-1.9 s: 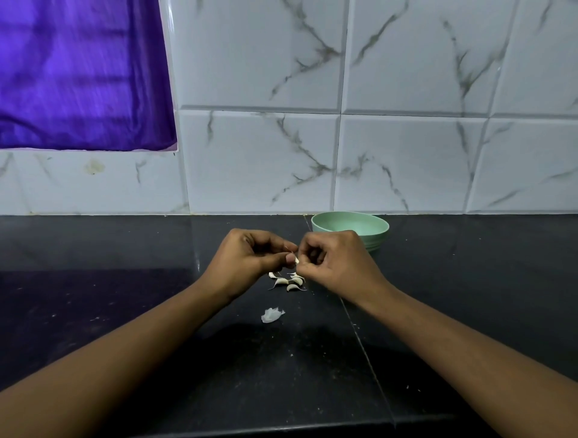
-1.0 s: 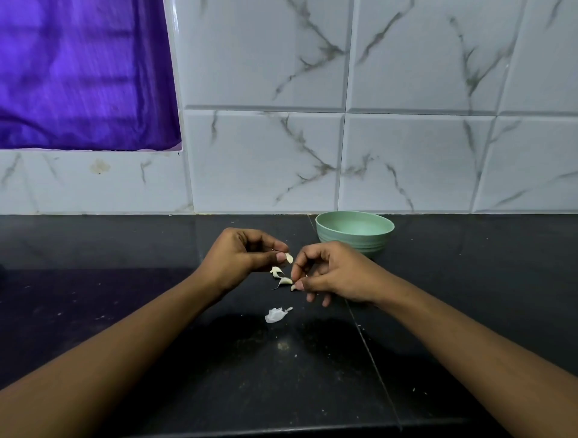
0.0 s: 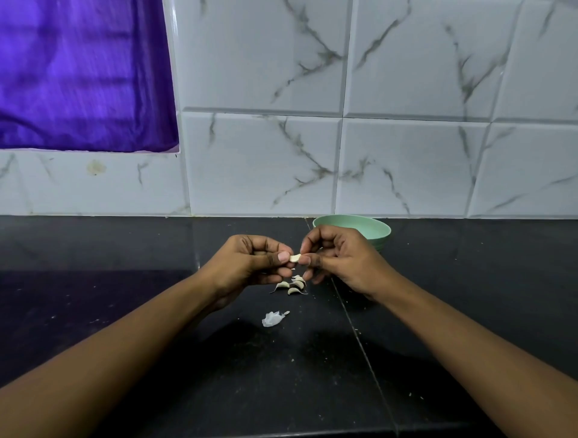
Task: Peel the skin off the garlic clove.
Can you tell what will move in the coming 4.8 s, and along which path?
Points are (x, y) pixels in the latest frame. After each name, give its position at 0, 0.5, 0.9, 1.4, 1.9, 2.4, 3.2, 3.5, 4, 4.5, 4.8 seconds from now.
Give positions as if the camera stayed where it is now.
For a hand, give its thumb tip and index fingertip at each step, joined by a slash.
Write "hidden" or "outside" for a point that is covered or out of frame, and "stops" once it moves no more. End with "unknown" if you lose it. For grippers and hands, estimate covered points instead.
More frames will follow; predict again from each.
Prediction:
garlic clove: (294, 258) (293, 256) (293, 244) (284, 243) (286, 249) (288, 253) (291, 251) (294, 253) (294, 249) (288, 245) (290, 248)
left hand: (288, 257)/(292, 257) (287, 253)/(289, 250) (286, 244)/(286, 241) (279, 245)/(277, 239) (282, 249)/(283, 244) (282, 254)/(284, 247) (286, 251)/(285, 247) (289, 253)/(288, 248) (290, 249)/(289, 244) (282, 248)/(280, 240) (285, 250)/(283, 243)
right hand: (298, 261)/(303, 252) (296, 258)/(301, 256) (294, 251)/(300, 252) (292, 288)/(291, 276) (297, 288)/(290, 288) (289, 301)/(295, 296) (295, 259)/(300, 251) (295, 259)/(301, 252) (299, 250)/(302, 248) (298, 265)/(304, 259) (295, 274)/(298, 271)

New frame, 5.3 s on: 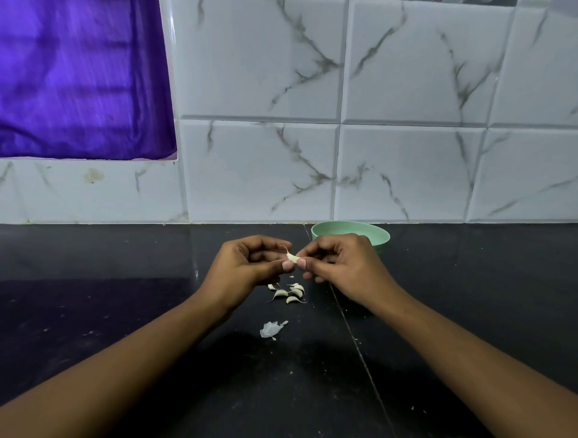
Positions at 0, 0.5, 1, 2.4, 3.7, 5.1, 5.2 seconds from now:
garlic clove: (293, 258) (293, 262) (298, 269) (298, 266) (285, 261) (295, 268) (296, 268)
left hand: (291, 266)/(290, 250) (294, 265)/(296, 260) (296, 270)/(300, 266) (294, 269)/(300, 263) (282, 258)/(288, 252) (294, 263)/(291, 263) (295, 263)/(292, 264)
right hand: (296, 261)/(296, 260) (297, 260)/(298, 266) (301, 260)/(300, 268) (297, 268)/(303, 270) (289, 302)/(287, 298) (297, 267)/(297, 270) (298, 266)/(299, 271)

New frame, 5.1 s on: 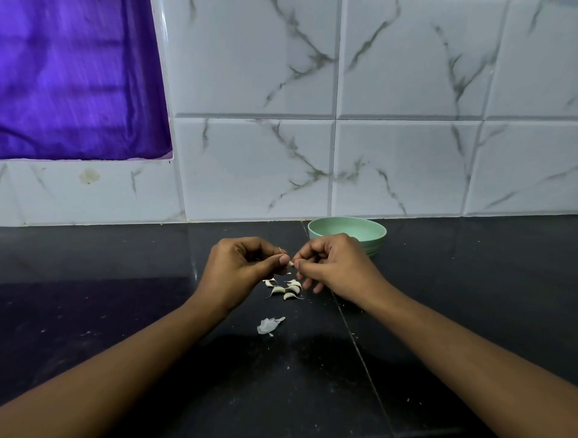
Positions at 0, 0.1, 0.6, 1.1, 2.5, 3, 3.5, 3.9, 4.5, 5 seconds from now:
garlic clove: (291, 264) (292, 264) (290, 259) (283, 254) (287, 252) (290, 257) (289, 257) (284, 253) (290, 257) (290, 258)
left hand: (290, 259)/(287, 259) (291, 259)/(287, 261) (286, 259)/(289, 253) (279, 254)/(281, 248) (282, 247)/(284, 258) (285, 250)/(287, 262) (286, 250)/(287, 263) (281, 247)/(280, 260) (284, 252)/(289, 257) (295, 259)/(289, 266)
right hand: (294, 263)/(293, 266) (294, 262)/(295, 267) (306, 249)/(309, 255) (280, 303)/(290, 292) (297, 270)/(298, 255) (291, 261)/(294, 238) (289, 271)/(290, 251) (295, 268)/(296, 255) (294, 257)/(294, 252) (293, 257)/(294, 257)

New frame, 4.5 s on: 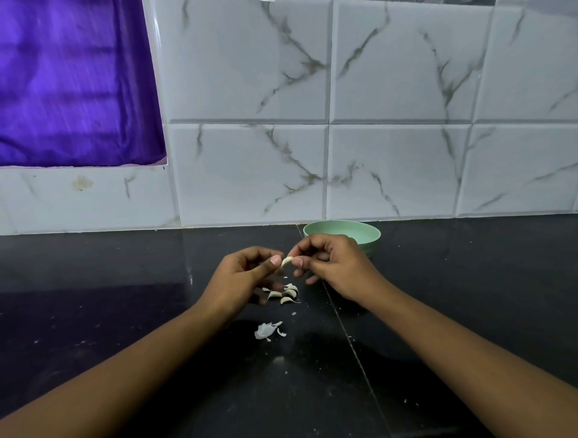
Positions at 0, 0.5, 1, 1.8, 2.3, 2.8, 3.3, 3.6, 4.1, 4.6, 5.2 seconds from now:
left hand: (280, 257)/(285, 261) (291, 264)/(286, 271) (287, 269)/(287, 278) (283, 264)/(283, 272) (276, 266)/(285, 273) (274, 265)/(287, 271) (281, 263)/(283, 273) (283, 266)/(287, 266) (285, 263)/(285, 266) (284, 261)/(282, 266) (287, 276)/(274, 299)
right hand: (290, 261)/(290, 257) (289, 262)/(290, 261) (286, 268)/(285, 265) (287, 271)/(286, 263) (282, 272)/(283, 264) (287, 272)/(286, 262) (285, 272)/(283, 261) (288, 270)/(286, 258) (286, 270)/(286, 258) (286, 272)/(286, 259) (291, 267)/(294, 261)

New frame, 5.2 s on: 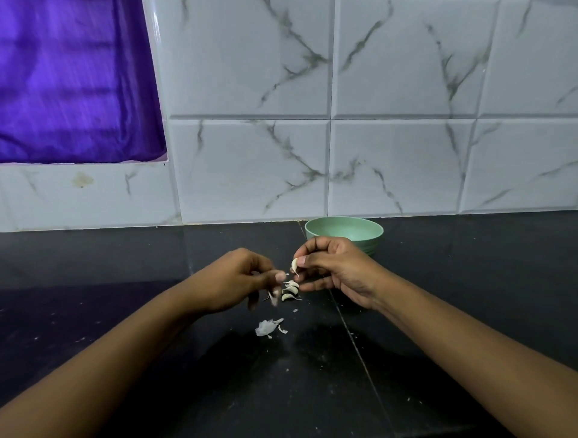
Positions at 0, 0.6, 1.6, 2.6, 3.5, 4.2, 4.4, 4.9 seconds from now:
left hand: (289, 272)/(275, 295) (289, 273)/(287, 274) (283, 259)/(284, 267) (285, 257)/(280, 266) (285, 260)/(282, 268) (283, 264)/(282, 271) (283, 269)/(283, 273) (280, 275)/(282, 282)

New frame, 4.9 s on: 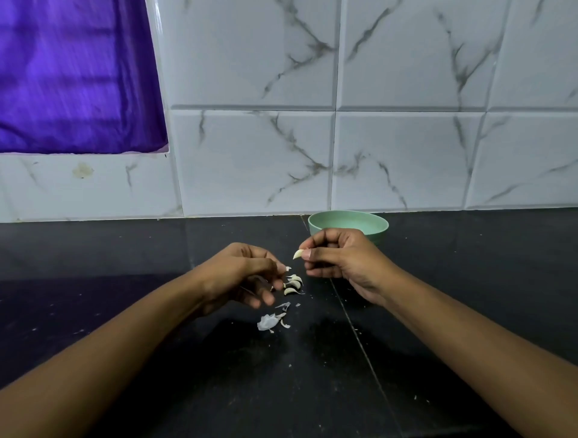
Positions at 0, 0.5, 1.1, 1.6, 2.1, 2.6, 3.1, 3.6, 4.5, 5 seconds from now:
garlic clove: (298, 254) (293, 264) (292, 261) (291, 261) (290, 265) (295, 263) (295, 267) (294, 263) (287, 265) (286, 263)
left hand: (283, 269)/(285, 276) (280, 292)/(277, 286) (290, 266)/(291, 266) (290, 264)/(288, 267) (281, 261)/(283, 269) (266, 249)/(268, 265) (275, 294)/(281, 286) (289, 267)/(294, 262) (283, 266)/(282, 268) (269, 255)/(277, 266)
right hand: (300, 256)/(301, 251) (295, 270)/(295, 260) (291, 266)/(294, 257) (287, 264)/(293, 257) (293, 266)/(293, 257) (297, 261)/(297, 255) (295, 265)/(295, 258) (295, 265)/(293, 256) (285, 269)/(292, 259) (286, 270)/(293, 244)

